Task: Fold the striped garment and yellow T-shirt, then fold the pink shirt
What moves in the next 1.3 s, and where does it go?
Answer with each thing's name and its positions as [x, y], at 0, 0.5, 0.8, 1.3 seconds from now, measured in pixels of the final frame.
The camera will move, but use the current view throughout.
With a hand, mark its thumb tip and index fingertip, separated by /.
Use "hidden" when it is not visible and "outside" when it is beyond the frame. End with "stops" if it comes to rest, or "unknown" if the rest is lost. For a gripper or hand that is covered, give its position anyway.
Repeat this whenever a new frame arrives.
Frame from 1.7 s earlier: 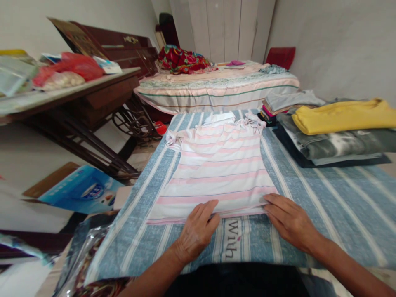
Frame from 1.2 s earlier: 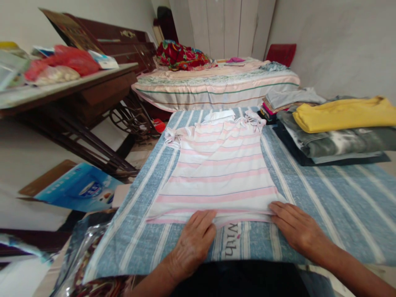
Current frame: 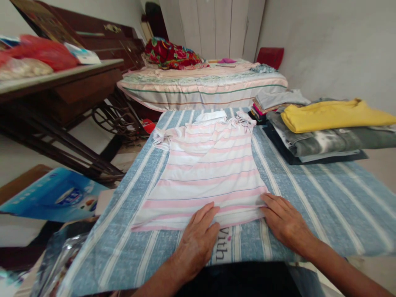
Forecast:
left hand: [212, 230]/[218, 233] [211, 228]/[216, 231] [212, 228]/[215, 231] [199, 235]/[206, 232]
right hand: [269, 214]/[261, 211] [282, 217]/[271, 215] [287, 219]/[270, 212] [272, 220]/[259, 217]

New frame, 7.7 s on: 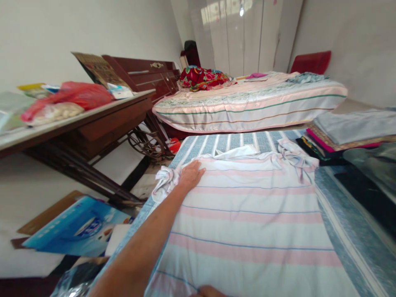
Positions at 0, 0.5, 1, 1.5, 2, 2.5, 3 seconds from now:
pink and white striped shirt: [244, 214] [252, 224] [246, 223] [258, 240] [251, 260] [246, 263] [240, 262]
left hand: [204, 169]/[203, 164] [191, 219]/[193, 203] [186, 248]/[190, 224] [187, 290]/[188, 253] outside outside outside

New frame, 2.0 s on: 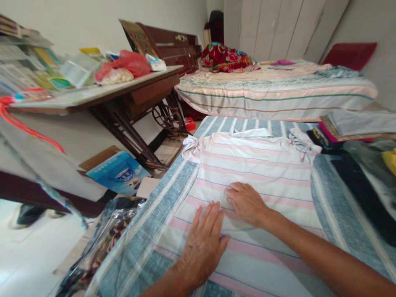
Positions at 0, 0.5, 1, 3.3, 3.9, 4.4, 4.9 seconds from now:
pink and white striped shirt: [251, 194] [247, 195] [243, 195] [244, 167] [243, 167] [241, 170] [242, 171]
left hand: [226, 238]/[227, 216] [245, 276]/[254, 255] [244, 272]/[254, 255] [242, 172]/[243, 167] [239, 164]/[237, 157] stops
right hand: [231, 197]/[228, 199] [208, 173]/[208, 173] [207, 181]/[206, 172] [250, 146]/[251, 149] [233, 139]/[232, 139] [227, 136]/[227, 135] [221, 134]/[221, 133]

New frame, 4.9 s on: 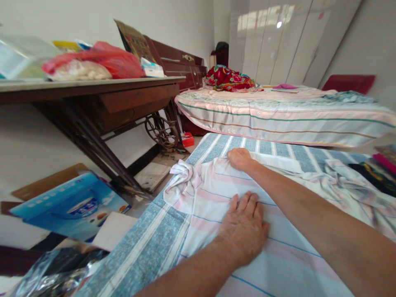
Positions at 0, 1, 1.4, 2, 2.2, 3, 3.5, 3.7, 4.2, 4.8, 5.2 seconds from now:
pink and white striped shirt: [269, 231] [257, 217] [264, 214] [268, 214] [267, 215] [267, 214] [268, 212] [268, 212] [270, 215] [274, 221] [274, 222]
left hand: [270, 223]/[263, 205] [237, 169]/[235, 167] [234, 159]/[230, 159] [238, 160]/[236, 155] [239, 161]/[236, 155] [244, 155]/[236, 155] [266, 163]/[260, 163] [266, 164]/[261, 161] [272, 169]/[264, 161] [273, 171]/[267, 163] [275, 172]/[267, 162]
right hand: [231, 159]/[229, 157] [283, 172]/[278, 176] [322, 171]/[317, 167] [315, 167]/[310, 165] [292, 164]/[291, 159] [289, 156]/[292, 159] [327, 173]/[329, 176] [341, 172]/[337, 174] [351, 178]/[364, 179] [366, 197]/[367, 203] [362, 197]/[367, 199]

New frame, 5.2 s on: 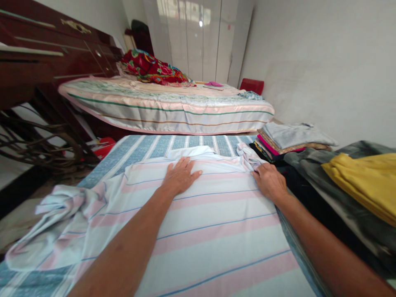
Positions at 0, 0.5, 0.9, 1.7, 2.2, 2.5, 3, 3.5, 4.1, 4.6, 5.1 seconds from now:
pink and white striped shirt: [204, 219] [204, 221] [203, 222] [201, 219] [198, 222] [201, 224] [205, 228] [204, 226] [203, 227] [205, 229] [206, 230]
left hand: [199, 171]/[194, 163] [218, 181]/[214, 169] [228, 186]/[221, 173] [229, 189]/[221, 175] [231, 191]/[222, 177] [225, 188]/[220, 176] [134, 172]/[142, 167] [139, 168]/[132, 170] [135, 173]/[132, 169] [121, 190]/[123, 190] [87, 227]/[74, 237]
right hand: [253, 172]/[256, 172] [265, 189]/[264, 188] [242, 203]/[241, 185] [240, 155]/[238, 156] [223, 171]/[224, 163] [224, 175]/[227, 167] stops

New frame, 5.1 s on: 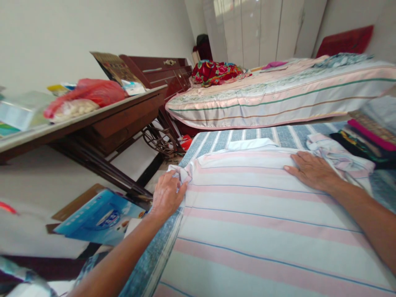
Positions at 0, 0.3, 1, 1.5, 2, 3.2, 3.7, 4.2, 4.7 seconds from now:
pink and white striped shirt: [263, 212] [264, 212] [257, 209] [257, 219] [257, 241] outside outside outside outside
left hand: [187, 183]/[182, 187] [189, 186]/[185, 193] [205, 197]/[204, 183] [211, 207]/[208, 191] [222, 248]/[215, 218] outside unknown
right hand: [286, 167]/[292, 159] [286, 166]/[291, 159] [285, 164]/[291, 157] [289, 159]/[295, 148] [313, 214]/[318, 188] unknown

